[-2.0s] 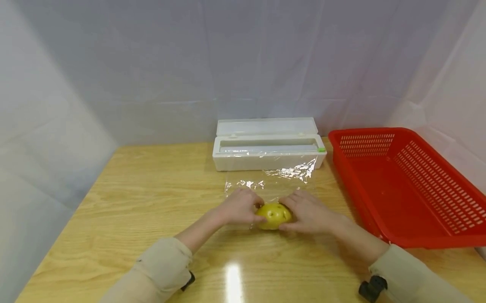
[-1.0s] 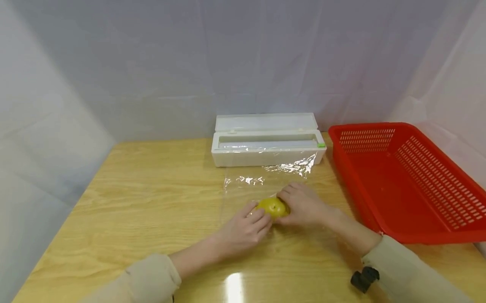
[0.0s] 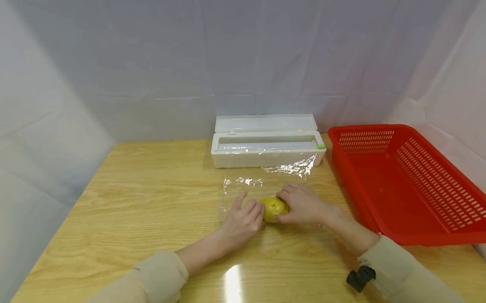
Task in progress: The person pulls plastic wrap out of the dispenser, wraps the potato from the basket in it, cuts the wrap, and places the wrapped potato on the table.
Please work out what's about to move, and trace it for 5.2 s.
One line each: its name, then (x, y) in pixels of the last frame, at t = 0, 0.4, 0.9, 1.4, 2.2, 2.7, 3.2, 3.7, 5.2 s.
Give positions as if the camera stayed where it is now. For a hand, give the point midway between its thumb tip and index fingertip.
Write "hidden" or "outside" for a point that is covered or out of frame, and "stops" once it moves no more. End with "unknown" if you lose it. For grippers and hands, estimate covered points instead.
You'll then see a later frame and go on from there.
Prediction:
left hand: (258, 209) (256, 204) (252, 206) (256, 212) (245, 220) (235, 218) (234, 220) (229, 214) (230, 200)
right hand: (268, 206) (279, 208) (281, 219) (262, 209) (285, 228) (292, 222) (295, 216) (298, 216) (296, 205)

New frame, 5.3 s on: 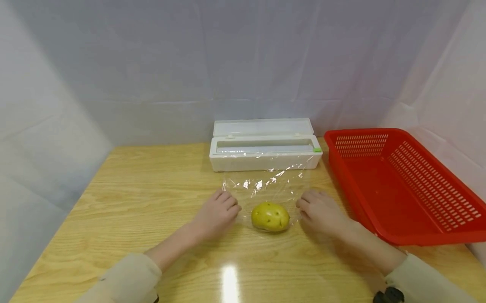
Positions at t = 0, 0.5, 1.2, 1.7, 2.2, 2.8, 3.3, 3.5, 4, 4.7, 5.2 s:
yellow potato: (270, 217) (271, 218) (270, 217) (269, 216) (270, 214) (270, 209) (268, 207) (269, 206) (269, 205) stops
left hand: (233, 207) (252, 219) (259, 216) (258, 215) (260, 211) (259, 212) (260, 210) (258, 209) (256, 208) (259, 207) (260, 204)
right hand: (292, 207) (274, 217) (262, 215) (262, 215) (264, 212) (263, 209) (262, 206) (262, 206) (260, 206) (262, 201) (268, 202)

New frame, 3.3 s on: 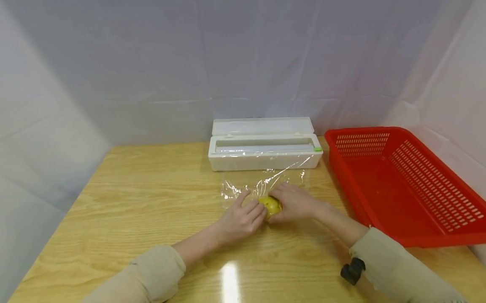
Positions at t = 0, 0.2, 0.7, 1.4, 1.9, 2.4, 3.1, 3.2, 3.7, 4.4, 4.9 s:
yellow potato: (268, 207) (268, 207) (269, 206) (271, 204) (272, 204) (275, 201) (274, 201) (275, 201) (276, 199) stops
left hand: (259, 210) (258, 210) (256, 209) (259, 207) (260, 205) (264, 208) (260, 200) (261, 199) (261, 196) stops
right hand: (262, 206) (262, 207) (260, 206) (262, 201) (267, 203) (270, 201) (270, 196) (270, 196) (274, 194) (281, 193) (283, 199)

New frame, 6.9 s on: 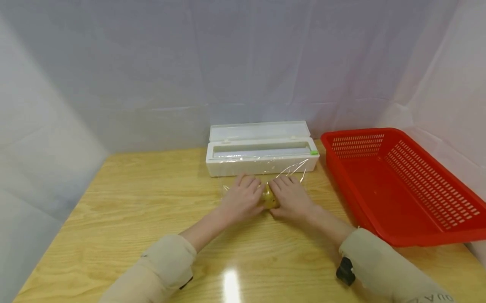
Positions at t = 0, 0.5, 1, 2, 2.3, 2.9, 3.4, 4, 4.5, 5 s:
yellow potato: (268, 196) (268, 196) (265, 196) (266, 193) (266, 192) (264, 188) (263, 186) (262, 185) stops
left hand: (258, 194) (256, 195) (253, 195) (254, 193) (254, 192) (253, 188) (252, 186) (252, 185) stops
right hand: (262, 195) (262, 193) (261, 194) (260, 191) (259, 191) (259, 186) (258, 183) (258, 183) stops

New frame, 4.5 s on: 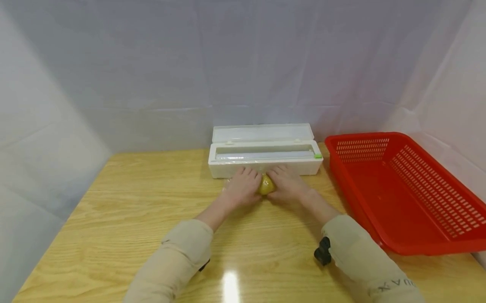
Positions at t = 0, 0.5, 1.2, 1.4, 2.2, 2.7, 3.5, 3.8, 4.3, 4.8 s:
left hand: (254, 184) (254, 184) (255, 184) (255, 184) (254, 185) (234, 172) (204, 169) stops
right hand: (259, 182) (260, 182) (260, 183) (261, 183) (277, 162) (297, 154) (307, 156) stops

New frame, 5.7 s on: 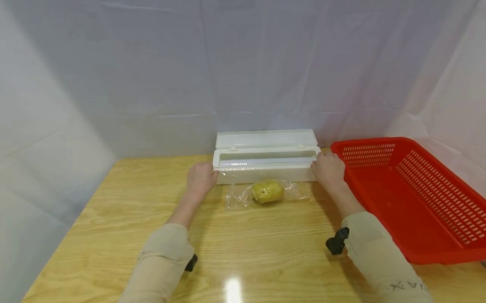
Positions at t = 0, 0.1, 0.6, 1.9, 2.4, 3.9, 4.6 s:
right hand: (311, 161) (311, 162) (311, 162) (302, 164) (299, 164) (295, 163) (292, 164)

